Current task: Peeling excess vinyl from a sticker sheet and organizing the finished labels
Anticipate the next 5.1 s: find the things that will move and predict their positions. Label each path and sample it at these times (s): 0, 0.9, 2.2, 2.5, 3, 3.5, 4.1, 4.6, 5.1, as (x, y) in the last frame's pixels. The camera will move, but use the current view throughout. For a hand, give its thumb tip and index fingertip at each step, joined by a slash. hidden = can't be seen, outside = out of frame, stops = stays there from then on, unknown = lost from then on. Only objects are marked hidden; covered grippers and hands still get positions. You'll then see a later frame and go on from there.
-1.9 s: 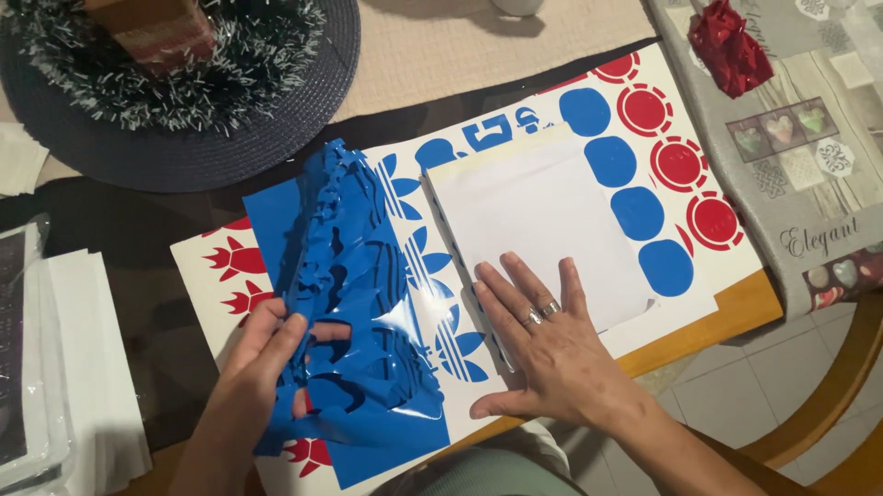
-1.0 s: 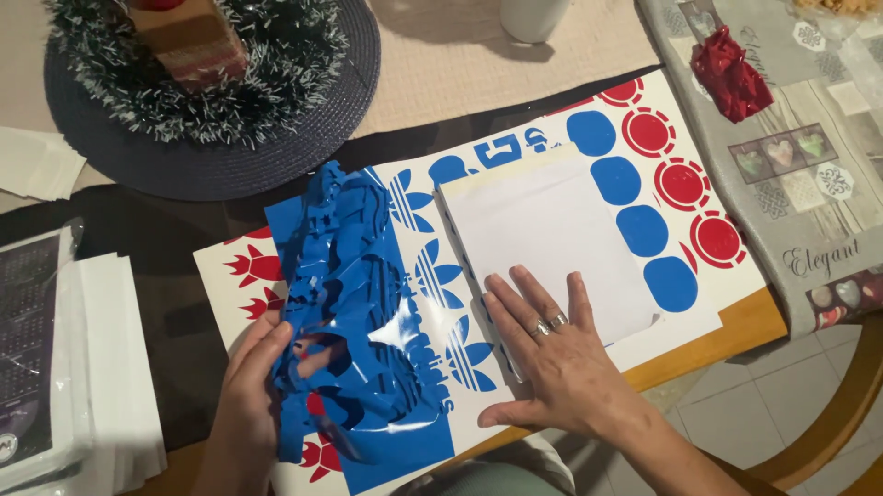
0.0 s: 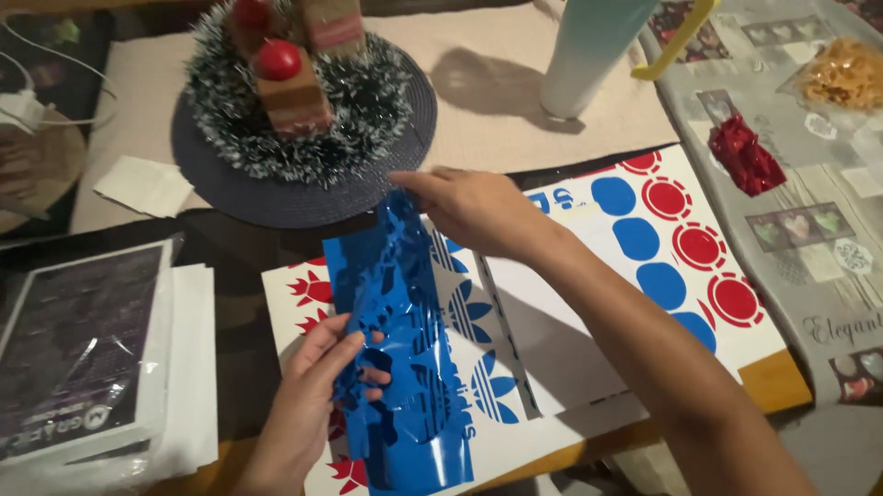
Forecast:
blue excess vinyl film: (400, 338) (390, 337) (404, 335) (393, 339) (391, 341) (389, 337) (385, 335) stops
left hand: (361, 332)/(365, 315) (374, 330)/(363, 314) (403, 328)/(392, 342) (386, 311)/(382, 330) (397, 299)/(368, 288) (384, 280)/(381, 324) (364, 277)/(357, 267) (376, 225)/(377, 238) (387, 247)/(375, 248)
right hand: (422, 201)/(392, 173) (400, 222)/(376, 212) (399, 213)/(394, 199) (407, 192)/(400, 188) (399, 203)/(400, 195) (401, 209)/(389, 197) (402, 235)/(406, 215) (409, 224)/(404, 212) (442, 248)/(426, 218)

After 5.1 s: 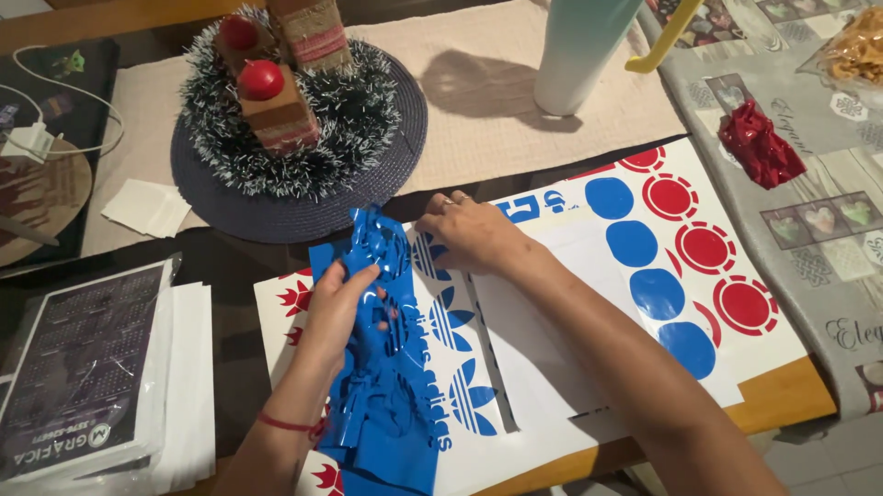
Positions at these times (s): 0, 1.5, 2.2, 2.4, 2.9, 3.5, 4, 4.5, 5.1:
blue excess vinyl film: (379, 347) (369, 357) (366, 358) (362, 360) (365, 365) (370, 364) (366, 362) stops
left hand: (381, 264)/(372, 263) (334, 287)/(335, 285) (327, 290)/(331, 285) (322, 289)/(325, 280) (311, 297)/(332, 302) (379, 371)/(351, 325) (354, 365)/(358, 343) (349, 369)/(359, 347) (342, 367)/(358, 348)
right hand: (440, 261)/(423, 231) (439, 264)/(418, 226) (442, 266)/(394, 227) (441, 261)/(401, 224) (434, 292)/(408, 259) (391, 361)/(382, 282) (443, 409)/(421, 343) stops

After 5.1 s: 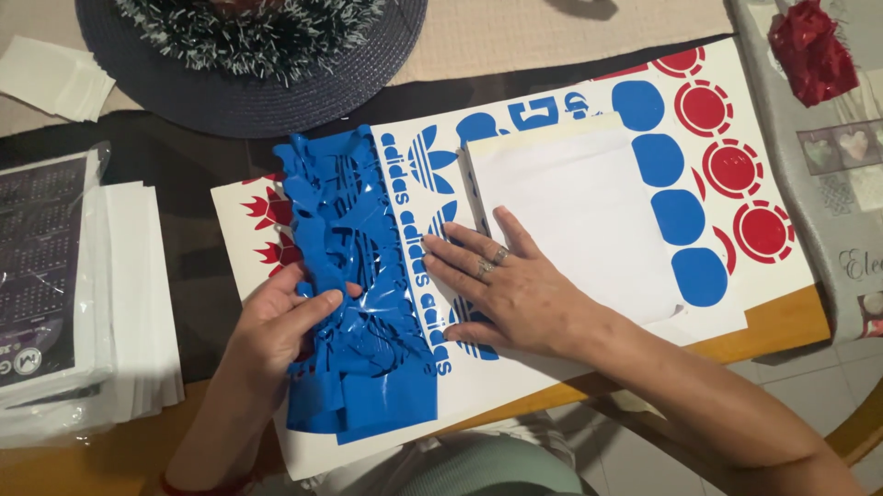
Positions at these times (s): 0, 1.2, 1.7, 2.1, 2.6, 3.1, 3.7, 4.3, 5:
left hand: (332, 287)/(347, 266) (316, 285)/(320, 255) (311, 283)/(317, 258) (307, 283)/(315, 258) (297, 284)/(308, 260) (308, 214)/(323, 229) (318, 223)/(320, 199) (309, 181)/(323, 191) (280, 209)/(301, 202)
right hand: (447, 335)/(421, 261) (445, 352)/(424, 260) (446, 351)/(424, 260) (446, 351)/(425, 259) (448, 352)/(426, 259) (402, 154)/(392, 145) (403, 186)/(400, 152) (409, 191)/(392, 144) (404, 195)/(385, 139)

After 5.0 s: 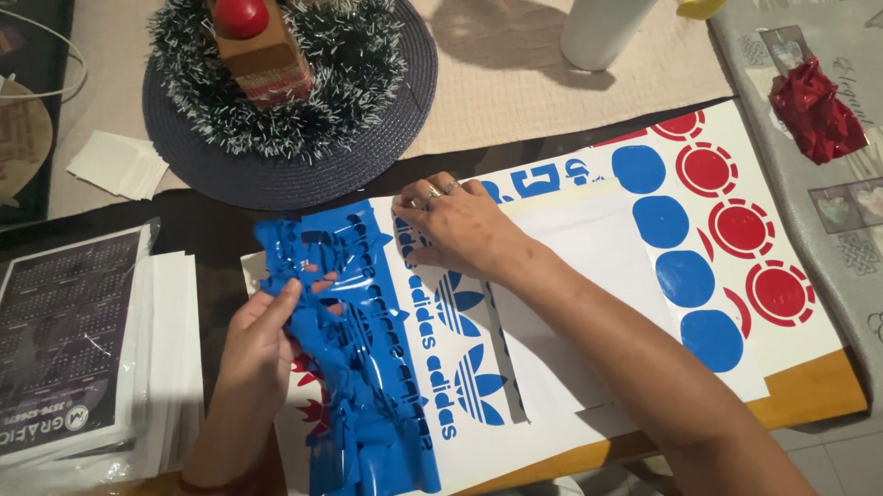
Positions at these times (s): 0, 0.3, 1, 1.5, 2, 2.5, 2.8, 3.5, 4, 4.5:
blue excess vinyl film: (350, 351) (344, 356) (335, 362) (326, 369) (323, 373) (313, 380) (313, 380) (314, 384) (311, 380) (306, 379)
left hand: (294, 279)/(315, 269) (279, 297)/(296, 285) (250, 313)/(269, 312) (238, 323)/(250, 328) (227, 338)/(245, 325) (214, 350)/(234, 324) (210, 355)/(234, 330) (226, 341)/(234, 325) (196, 331)/(203, 324) (205, 398)/(197, 342)
right hand: (412, 259)/(394, 207) (411, 260)/(395, 208) (411, 259)/(396, 206) (411, 258)/(397, 206) (412, 257)/(397, 205) (414, 259)/(397, 206) (414, 257)/(399, 206) (366, 272)/(339, 232) stops

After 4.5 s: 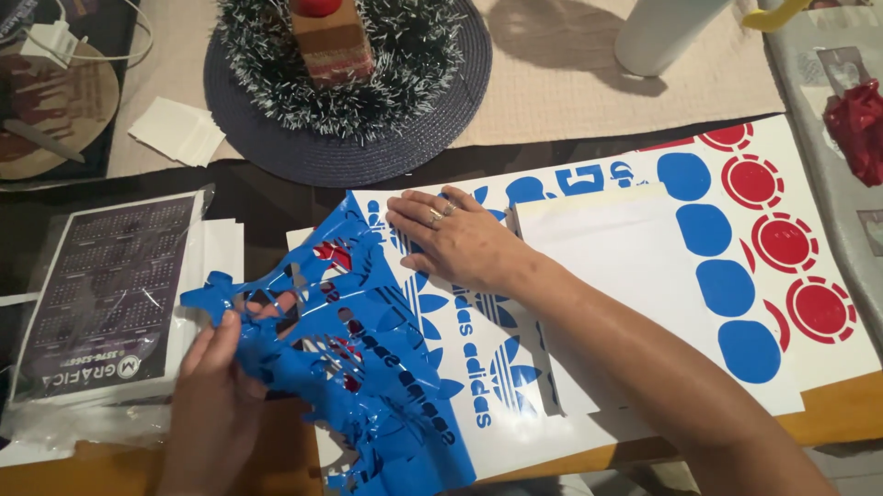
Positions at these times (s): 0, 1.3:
blue excess vinyl film: (345, 358) (341, 381)
left hand: (251, 367)/(245, 312) (210, 369)/(220, 348)

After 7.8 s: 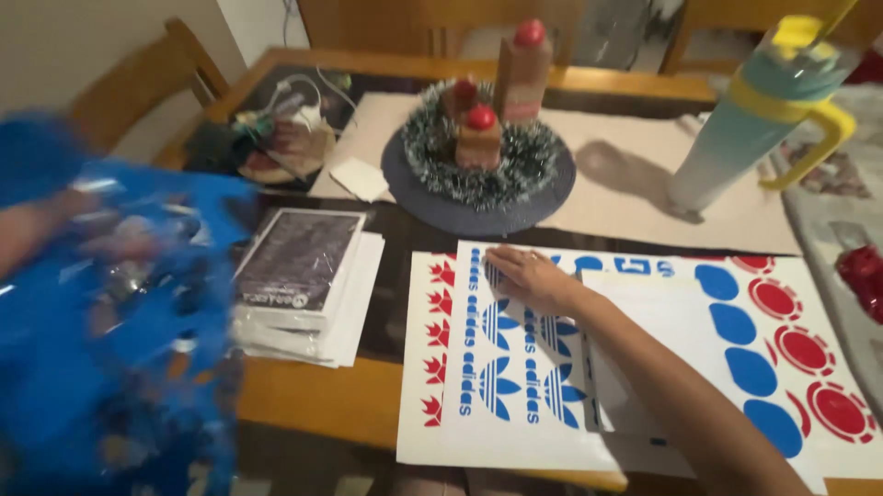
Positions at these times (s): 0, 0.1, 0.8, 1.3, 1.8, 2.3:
blue excess vinyl film: hidden (163, 301) (594, 211) (644, 169) (584, 213) (551, 207)
right hand: (498, 283)/(486, 255) (501, 272)/(485, 246) (650, 151)/(610, 54) (731, 120)/(719, 71) (685, 225)/(671, 189) (653, 236)/(639, 201)

